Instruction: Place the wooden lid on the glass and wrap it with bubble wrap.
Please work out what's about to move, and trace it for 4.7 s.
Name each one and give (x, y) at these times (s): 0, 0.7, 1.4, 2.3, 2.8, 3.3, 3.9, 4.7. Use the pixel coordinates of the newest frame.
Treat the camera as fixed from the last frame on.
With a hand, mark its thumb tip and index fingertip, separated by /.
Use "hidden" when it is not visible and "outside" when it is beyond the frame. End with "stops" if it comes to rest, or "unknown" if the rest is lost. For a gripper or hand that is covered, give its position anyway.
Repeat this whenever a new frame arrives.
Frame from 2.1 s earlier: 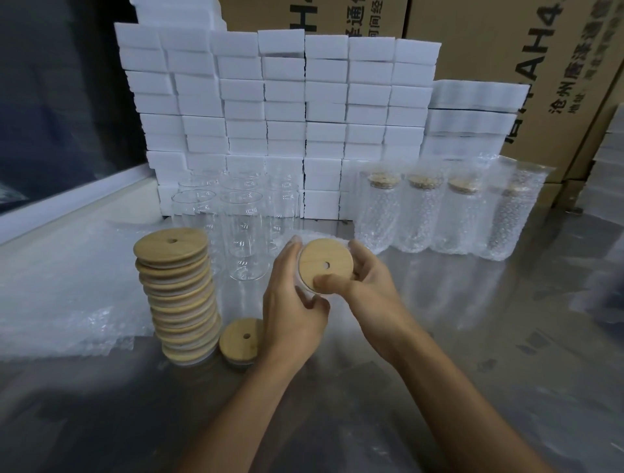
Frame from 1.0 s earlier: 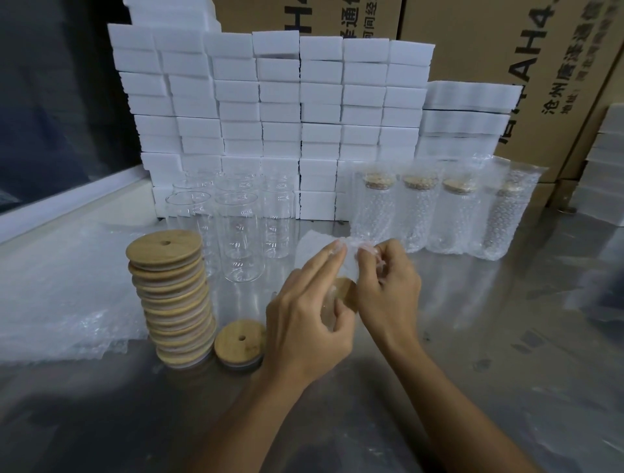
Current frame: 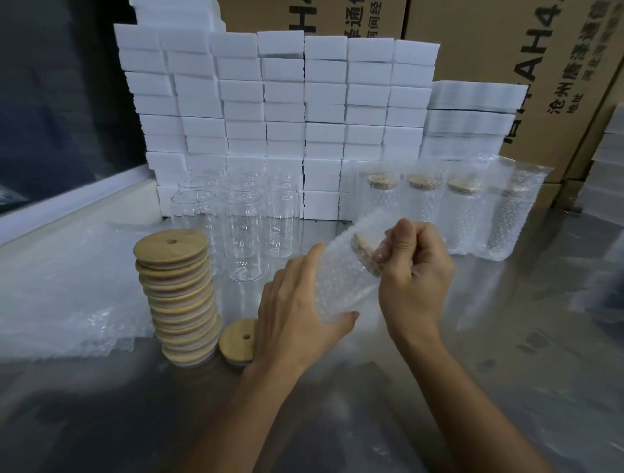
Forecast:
clear glass tumbler: (341, 278) (338, 300) (294, 276) (461, 250) (537, 242) (527, 239) (520, 236) (516, 240)
round wooden lid: (369, 254) (337, 237) (292, 222) (468, 214) (551, 209) (540, 205) (531, 202) (531, 201)
bubble wrap sleeve: (346, 268) (340, 295) (294, 262) (463, 235) (542, 227) (532, 226) (526, 224) (518, 228)
left hand: (358, 313)/(320, 242) (355, 290)/(354, 270) (334, 265)/(273, 238) (353, 329)/(342, 312) (355, 328)/(345, 323) (355, 325)/(346, 319) (357, 323)/(344, 320) (335, 298)/(340, 286)
right hand: (405, 220)/(389, 242) (365, 232)/(327, 240) (315, 319)/(315, 278) (427, 264)/(478, 265) (490, 243)/(545, 256) (493, 246)/(545, 256) (483, 253)/(542, 260) (328, 271)/(347, 261)

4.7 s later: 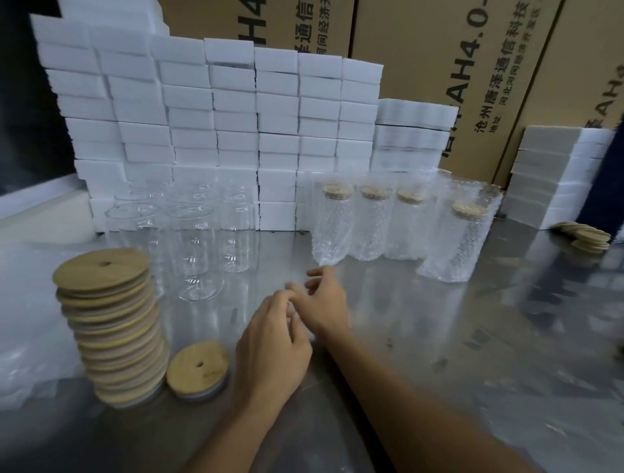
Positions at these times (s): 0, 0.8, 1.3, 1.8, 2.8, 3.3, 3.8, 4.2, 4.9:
clear glass tumbler: (236, 236) (238, 235) (262, 250) (277, 258) (268, 265) (271, 280) (314, 308) (299, 296) (297, 311)
round wooden lid: (198, 368) (198, 368) (198, 368) (237, 344) (306, 303) (327, 291) (360, 297) (331, 266) (319, 260)
left hand: (295, 313)/(300, 300) (274, 309)/(284, 298) (287, 334)/(264, 318) (273, 329)/(256, 311) (288, 302)/(247, 265) (295, 319)/(249, 273) (283, 343)/(305, 276) (305, 338)/(289, 263) (321, 339)/(300, 284)
right hand: (287, 284)/(306, 273) (216, 257)/(252, 237) (238, 276)/(274, 250) (281, 300)/(290, 294) (302, 295)/(283, 265) (320, 259)/(304, 265) (341, 260)/(327, 268) (321, 247)/(309, 238) (315, 249)/(302, 247)

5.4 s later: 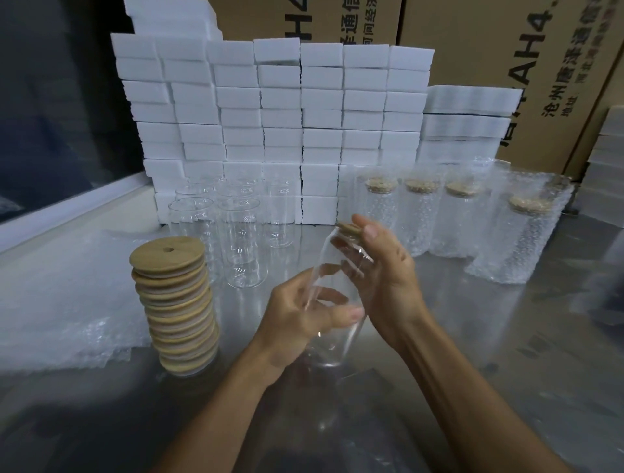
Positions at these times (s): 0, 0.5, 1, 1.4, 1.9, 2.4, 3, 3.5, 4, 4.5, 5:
clear glass tumbler: (338, 295) (324, 288) (335, 282) (334, 281) (332, 278) (336, 269) (336, 266) (336, 266) (336, 266) (369, 241) (313, 256)
round wooden lid: (353, 232) (336, 244) (339, 234) (341, 234) (338, 231) (339, 224) (339, 224) (339, 224) (339, 224) (420, 205) (368, 219)
bubble wrap sleeve: hidden hidden hidden hidden (98, 305) (232, 114) (317, 250) (274, 291) (285, 287) (286, 287) (251, 282)
left hand: (360, 313)/(344, 267) (357, 313)/(325, 263) (330, 283)/(321, 233) (193, 162)/(197, 168) (123, 273)/(119, 283) (190, 110)/(199, 106) (282, 286)/(294, 281) (304, 278)/(302, 298) (268, 286)/(277, 267) (274, 295)/(292, 289) (287, 302)/(285, 263)
right hand: (359, 234)/(347, 223) (305, 261)/(334, 225) (309, 288)/(331, 257) (307, 296)/(333, 265) (309, 293)/(339, 259) (317, 288)/(351, 262) (375, 256)/(356, 264) (302, 289)/(303, 292) (326, 271)/(375, 239) (356, 243)/(359, 241) (305, 255)/(292, 259)

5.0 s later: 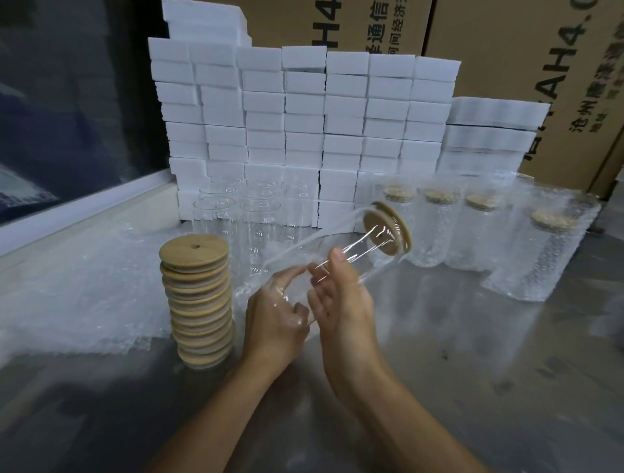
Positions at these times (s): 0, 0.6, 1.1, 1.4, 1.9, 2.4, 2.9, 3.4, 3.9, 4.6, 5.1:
clear glass tumbler: (336, 261) (338, 261) (347, 254) (343, 264) (314, 275) (315, 275) (326, 279) (330, 286) (333, 293) (347, 321) (326, 287)
round wooden lid: (389, 228) (395, 223) (403, 212) (381, 219) (344, 257) (329, 282) (351, 284) (346, 307) (350, 272) (346, 256) (323, 226)
bubble wrap sleeve: (268, 283) (261, 270) (262, 270) (273, 260) (280, 253) (291, 251) (309, 260) (334, 258) (341, 286) (347, 321) (326, 282)
left hand: (302, 304)/(302, 266) (294, 297)/(299, 257) (301, 315)/(313, 257) (301, 309)/(299, 248) (293, 311)/(288, 244) (305, 317)/(308, 244) (327, 326)/(349, 251) (351, 315)/(356, 255) (368, 323)/(325, 259) (378, 303)/(339, 241) (356, 299)/(328, 264)
right hand: (326, 260)/(311, 263) (334, 258)/(320, 261) (342, 249)/(328, 253) (313, 281)/(339, 247) (314, 282)/(312, 266) (307, 297)/(341, 256) (330, 290)/(345, 275) (371, 260)/(366, 283) (395, 247)/(375, 266) (357, 253)/(342, 254) (344, 258)/(318, 260)

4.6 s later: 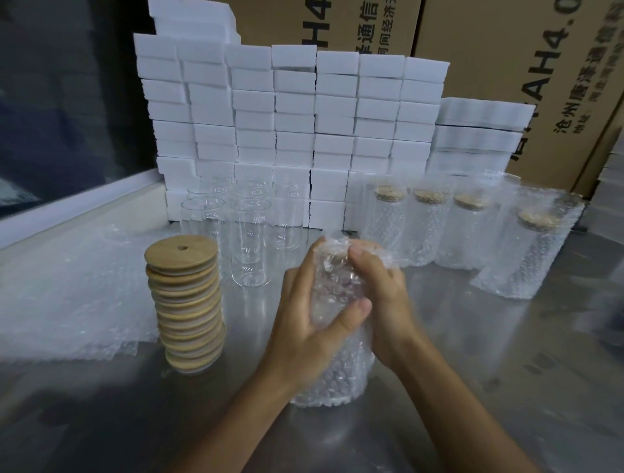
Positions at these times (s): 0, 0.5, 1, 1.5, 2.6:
clear glass tumbler: (338, 322) (319, 287) (333, 286) (440, 255) (460, 250)
round wooden lid: (336, 257) (315, 226) (339, 234) (449, 221) (469, 211)
bubble wrap sleeve: (338, 322) (319, 282) (333, 276) (444, 241) (462, 241)
left hand: (369, 303)/(330, 241) (347, 300)/(319, 264) (343, 294)/(318, 258) (328, 331)/(323, 316) (293, 287)/(263, 268)
right hand: (347, 253)/(333, 254) (334, 258)/(309, 261) (307, 328)/(304, 294) (406, 270)/(452, 270) (376, 273)/(395, 268)

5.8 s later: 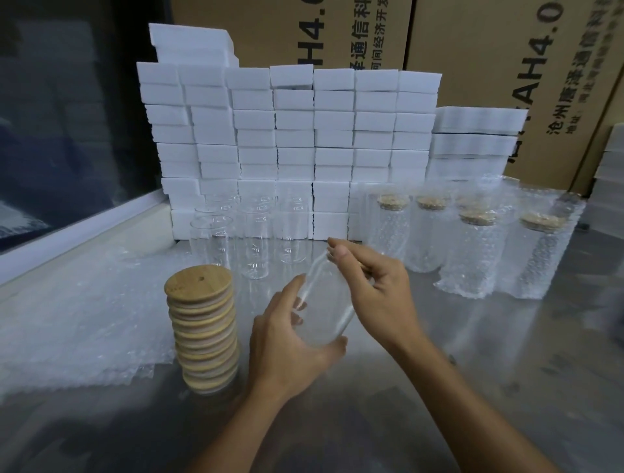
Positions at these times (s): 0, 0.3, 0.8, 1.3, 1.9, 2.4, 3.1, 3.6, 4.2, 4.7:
clear glass tumbler: (327, 297) (342, 308) (345, 326) (330, 310) (341, 297) (341, 298) (343, 297) (350, 294) stops
round wooden lid: (351, 258) (352, 252) (364, 257) (337, 262) (346, 250) (345, 250) (347, 249) stops
bubble wrap sleeve: hidden hidden hidden hidden hidden (108, 324) (164, 222) (338, 219) (324, 279) (307, 318)
round wooden lid: (199, 282) (199, 282) (199, 282) (199, 282) (193, 277) (231, 314) stops
left hand: (360, 343)/(330, 280) (364, 351)/(333, 283) (373, 364)/(355, 295) (358, 350)/(318, 274) (186, 198)/(196, 195) (156, 246)/(162, 255) (132, 236)/(141, 232) (291, 250)/(302, 247) (293, 312)/(311, 307) (314, 296)/(317, 304)
right hand: (334, 248)/(325, 239) (345, 249)/(339, 239) (363, 261)/(348, 246) (305, 309)/(327, 262) (316, 320)/(341, 281) (315, 318)/(342, 281) (327, 303)/(360, 264) (382, 272)/(386, 255) (352, 281)/(349, 287) (315, 311)/(325, 316)

